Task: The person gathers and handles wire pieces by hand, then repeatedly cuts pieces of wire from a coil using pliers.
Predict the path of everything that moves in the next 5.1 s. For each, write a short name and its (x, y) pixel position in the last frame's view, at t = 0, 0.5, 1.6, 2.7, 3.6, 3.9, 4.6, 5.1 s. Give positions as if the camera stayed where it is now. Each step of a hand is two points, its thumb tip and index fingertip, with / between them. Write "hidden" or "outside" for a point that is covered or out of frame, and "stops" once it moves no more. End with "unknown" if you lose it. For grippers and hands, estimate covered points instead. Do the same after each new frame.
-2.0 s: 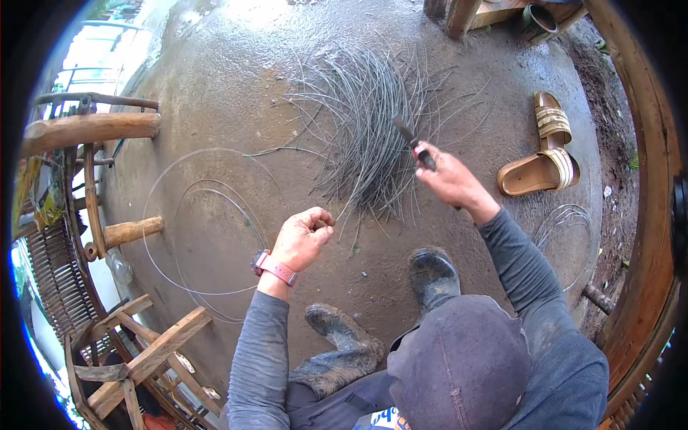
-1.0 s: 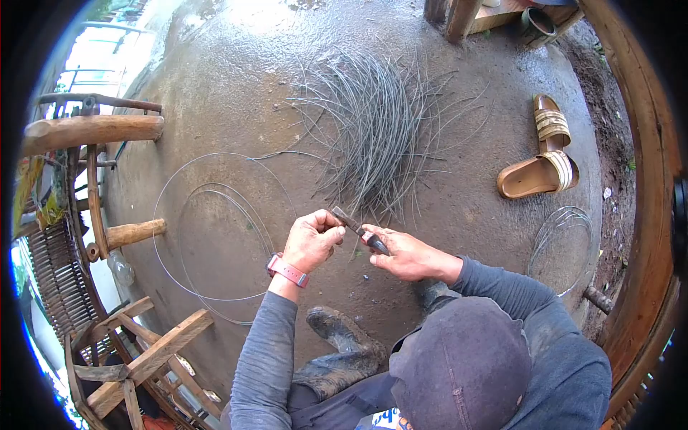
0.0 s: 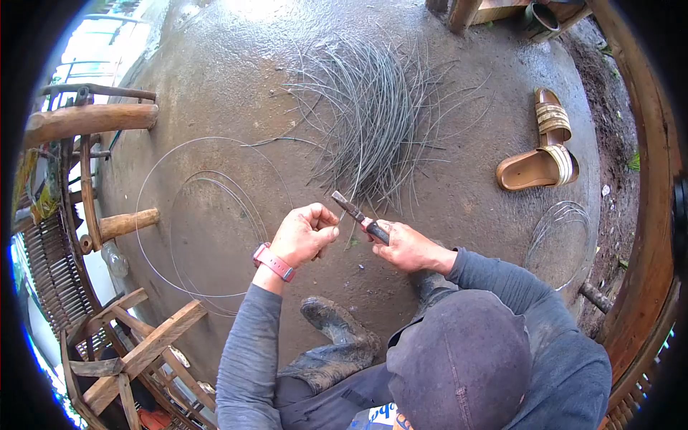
red and black handled pliers: (364, 220) (350, 219) (323, 215) (269, 88) (278, 74) (264, 103) (275, 196) (287, 195)
coil of thin wire: (211, 223) (186, 242) (175, 242) (146, 264) (156, 250) (156, 239) (154, 242) (148, 236)
left hand: (337, 233)/(335, 226) (287, 253)/(292, 239) (239, 186)/(247, 170) (33, 243)/(31, 235) (266, 155)/(292, 152) (229, 215)/(236, 190) (214, 246)/(222, 227) (220, 248)/(231, 233)
right hand: (376, 249)/(371, 236) (368, 250)/(350, 235) (328, 239)/(334, 244) (297, 141)/(303, 115) (251, 108)/(262, 100) (259, 144)/(265, 130) (297, 227)/(282, 189) (319, 223)/(299, 196)

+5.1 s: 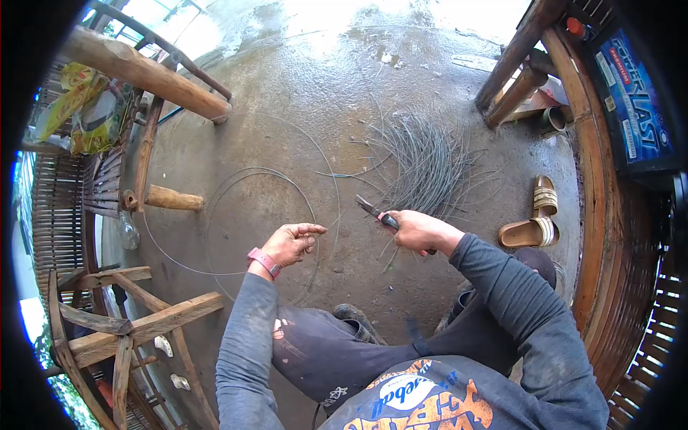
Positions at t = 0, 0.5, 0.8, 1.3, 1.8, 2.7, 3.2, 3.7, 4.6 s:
red and black handled pliers: (383, 217) (375, 225) (380, 233) (393, 242) (397, 240) (403, 242) (378, 236) (420, 175) (379, 238)
left hand: (315, 243)/(326, 234) (328, 245)/(339, 236) (334, 249)/(346, 239) (344, 250)/(357, 243) (344, 249)/(356, 244) (336, 238)/(346, 229) (348, 218)/(345, 208) (338, 229)/(339, 220) (359, 234)/(359, 228)
right hand: (405, 238)/(386, 221) (393, 248)/(377, 229) (392, 252)/(385, 246) (398, 265)/(399, 260) (405, 264)/(405, 259) (404, 262)/(404, 261) (389, 259)/(386, 236) (426, 198)/(425, 189) (386, 258)/(388, 251)

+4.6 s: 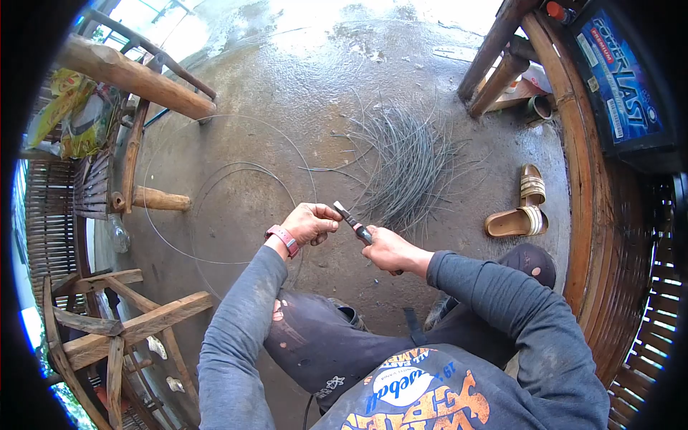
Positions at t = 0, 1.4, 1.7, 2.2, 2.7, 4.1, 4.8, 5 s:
red and black handled pliers: (359, 229) (371, 235) (373, 235) (370, 233) (372, 232) (353, 258) (360, 223) (386, 179)
coil of thin wire: (231, 202) (241, 202) (242, 203) (242, 204) (241, 206) (235, 240) (234, 233) (232, 220)
left hand: (338, 225)/(339, 219) (352, 230)/(351, 226) (353, 230)/(353, 227) (343, 229)/(343, 226) (345, 220)/(344, 216) (303, 178)/(303, 176) (326, 202)/(326, 200) (343, 235)/(346, 235)
right hand: (367, 249)/(368, 242) (375, 261)/(374, 254) (375, 260)/(376, 255) (381, 252)/(384, 245) (369, 251)/(376, 249) (370, 275)/(366, 255) (377, 242)/(375, 229) (394, 201)/(397, 190)

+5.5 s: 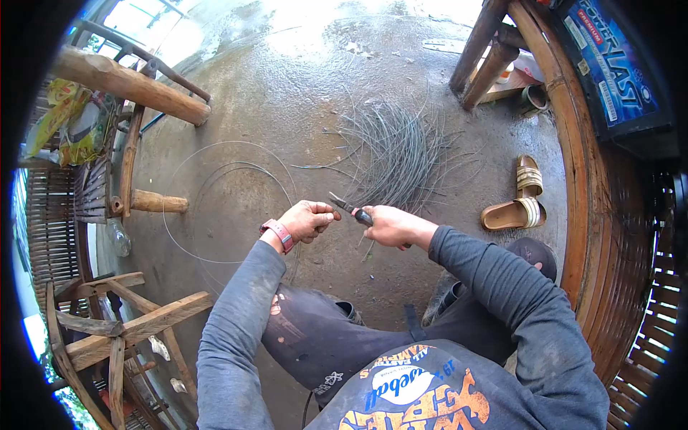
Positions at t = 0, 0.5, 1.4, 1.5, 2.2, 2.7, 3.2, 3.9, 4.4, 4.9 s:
red and black handled pliers: (357, 213) (360, 222) (360, 224) (360, 224) (360, 223) (371, 233) (343, 246) (339, 254) (354, 209) (380, 172)
coil of thin wire: (230, 209) (228, 203) (228, 204) (228, 202) (228, 206) (230, 211) (230, 234) (235, 236) (224, 231) (237, 195)
left hand: (332, 218)/(338, 220) (335, 224)/(342, 225) (331, 225)/(338, 218) (331, 225)/(338, 218) (326, 226)/(333, 218) (321, 214)/(324, 203) (307, 182)/(309, 168) (288, 166)/(287, 153) (314, 188)/(313, 180) (319, 210)/(323, 204)
right hand: (370, 232)/(366, 216) (372, 242)/(371, 234) (370, 245)/(371, 239) (370, 247)/(371, 242) (377, 244)/(374, 231) (372, 253)/(377, 251) (361, 261)/(350, 236) (357, 269)/(343, 241) (369, 230)/(363, 205) (392, 194)/(388, 183)

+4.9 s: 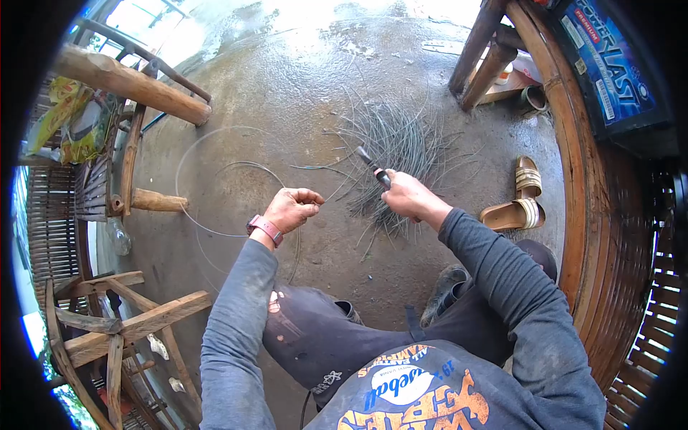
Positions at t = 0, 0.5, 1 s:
red and black handled pliers: (378, 172) (361, 205) (361, 210)
right hand: (390, 193)/(386, 183) (374, 224)/(365, 208) (378, 232)/(375, 223)

